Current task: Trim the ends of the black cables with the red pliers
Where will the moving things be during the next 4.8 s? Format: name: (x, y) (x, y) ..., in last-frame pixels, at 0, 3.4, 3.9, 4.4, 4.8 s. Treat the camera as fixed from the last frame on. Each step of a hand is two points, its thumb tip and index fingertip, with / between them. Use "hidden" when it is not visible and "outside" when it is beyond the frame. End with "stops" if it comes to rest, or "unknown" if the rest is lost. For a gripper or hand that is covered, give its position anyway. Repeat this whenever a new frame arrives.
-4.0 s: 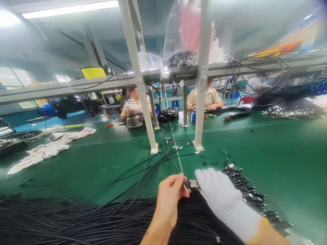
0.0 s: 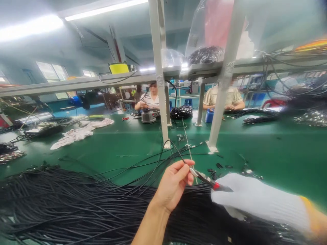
red-handled pliers: (216, 186) hidden hidden (300, 161) (260, 170)
black cable: hidden hidden (199, 185) (199, 169) (197, 160)
left hand: (191, 164)/(194, 163) (197, 181)/(203, 187) (204, 192)/(203, 193) (196, 172)/(199, 175) (188, 160)/(189, 160)

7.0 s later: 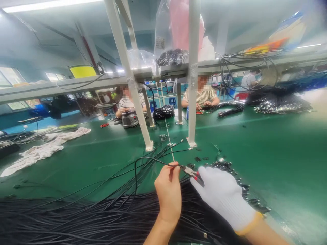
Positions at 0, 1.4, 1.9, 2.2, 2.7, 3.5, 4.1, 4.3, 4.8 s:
red-handled pliers: (196, 176) (196, 180) (196, 182) (198, 175) (196, 175) (197, 178) (197, 176) (197, 175) (199, 177)
black cable: (148, 158) (172, 152) (170, 153) (162, 156) (161, 156) (154, 151) (152, 152) (151, 151) (154, 150)
left hand: (179, 167)/(179, 165) (183, 177)/(185, 174) (181, 178)/(184, 177) (180, 168)/(178, 167) (182, 168)/(180, 167) (179, 166)/(179, 165) (179, 165)/(179, 165) (180, 165)/(178, 165) (183, 171)/(182, 166)
right hand: (195, 176)/(203, 180) (196, 180)/(198, 169) (197, 181)/(203, 181) (196, 174)/(206, 179) (197, 175)/(201, 170) (196, 175)/(205, 181) (194, 174)/(204, 178) (194, 173)/(203, 176) (197, 176)/(206, 179)

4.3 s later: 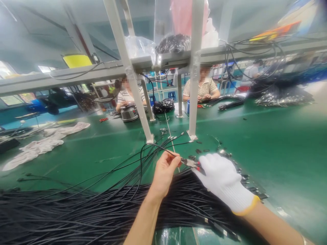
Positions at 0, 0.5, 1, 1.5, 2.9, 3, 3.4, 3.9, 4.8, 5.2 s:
red-handled pliers: (197, 166) (199, 168) (194, 164) (190, 164) (193, 168) (193, 169) (195, 170) (198, 170) (202, 175) (200, 179)
black cable: (152, 144) (155, 142) (152, 153) (150, 157) (164, 150) (164, 150) (157, 152) (161, 151) (166, 150) (164, 149)
left hand: (181, 156)/(179, 157) (185, 162)/(183, 158) (177, 160)/(181, 158) (175, 160)/(179, 158) (177, 157)/(177, 161) (179, 158)/(178, 163) (184, 160)/(181, 166) (183, 157)/(181, 167) (184, 169)/(177, 175) (182, 162)/(176, 170)
right hand: (195, 165)/(204, 167) (198, 167)/(206, 170) (195, 167)/(201, 167) (197, 165)/(199, 167) (196, 166)/(192, 158) (196, 167)/(192, 160) (198, 167)/(194, 159) (199, 167)/(199, 167) (193, 183)/(193, 196) (196, 167)/(188, 193)

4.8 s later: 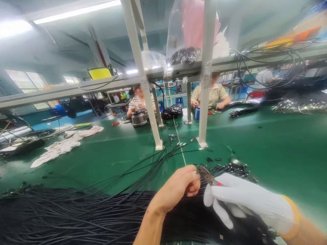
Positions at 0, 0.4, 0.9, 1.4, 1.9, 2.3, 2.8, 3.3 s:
red-handled pliers: (218, 185) (216, 190) (219, 187) (230, 171) (238, 158) (213, 170) (203, 177) (207, 178)
black cable: (179, 157) (178, 155) (180, 155) (188, 153) (183, 156) (173, 155) (168, 151) (173, 151)
left hand: (198, 178)/(191, 183) (196, 170)/(190, 177) (199, 163)/(194, 172) (204, 169)/(205, 173) (197, 167)/(200, 176) (187, 161)/(188, 163) (183, 160)/(186, 162) (187, 160)/(189, 160)
right hand: (208, 193)/(208, 208) (211, 177)/(203, 203) (207, 169)/(201, 185) unknown

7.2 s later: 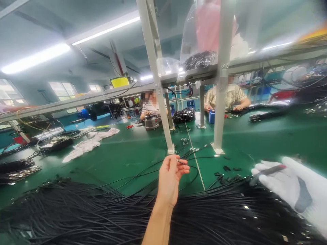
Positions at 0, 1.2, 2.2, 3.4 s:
red-handled pliers: hidden (225, 189) (239, 185) hidden
black cable: (192, 167) (192, 166) (192, 161) (184, 134)
left hand: (178, 153)/(179, 158) (206, 173)/(204, 182) (211, 170)/(208, 172) (191, 143)/(191, 134)

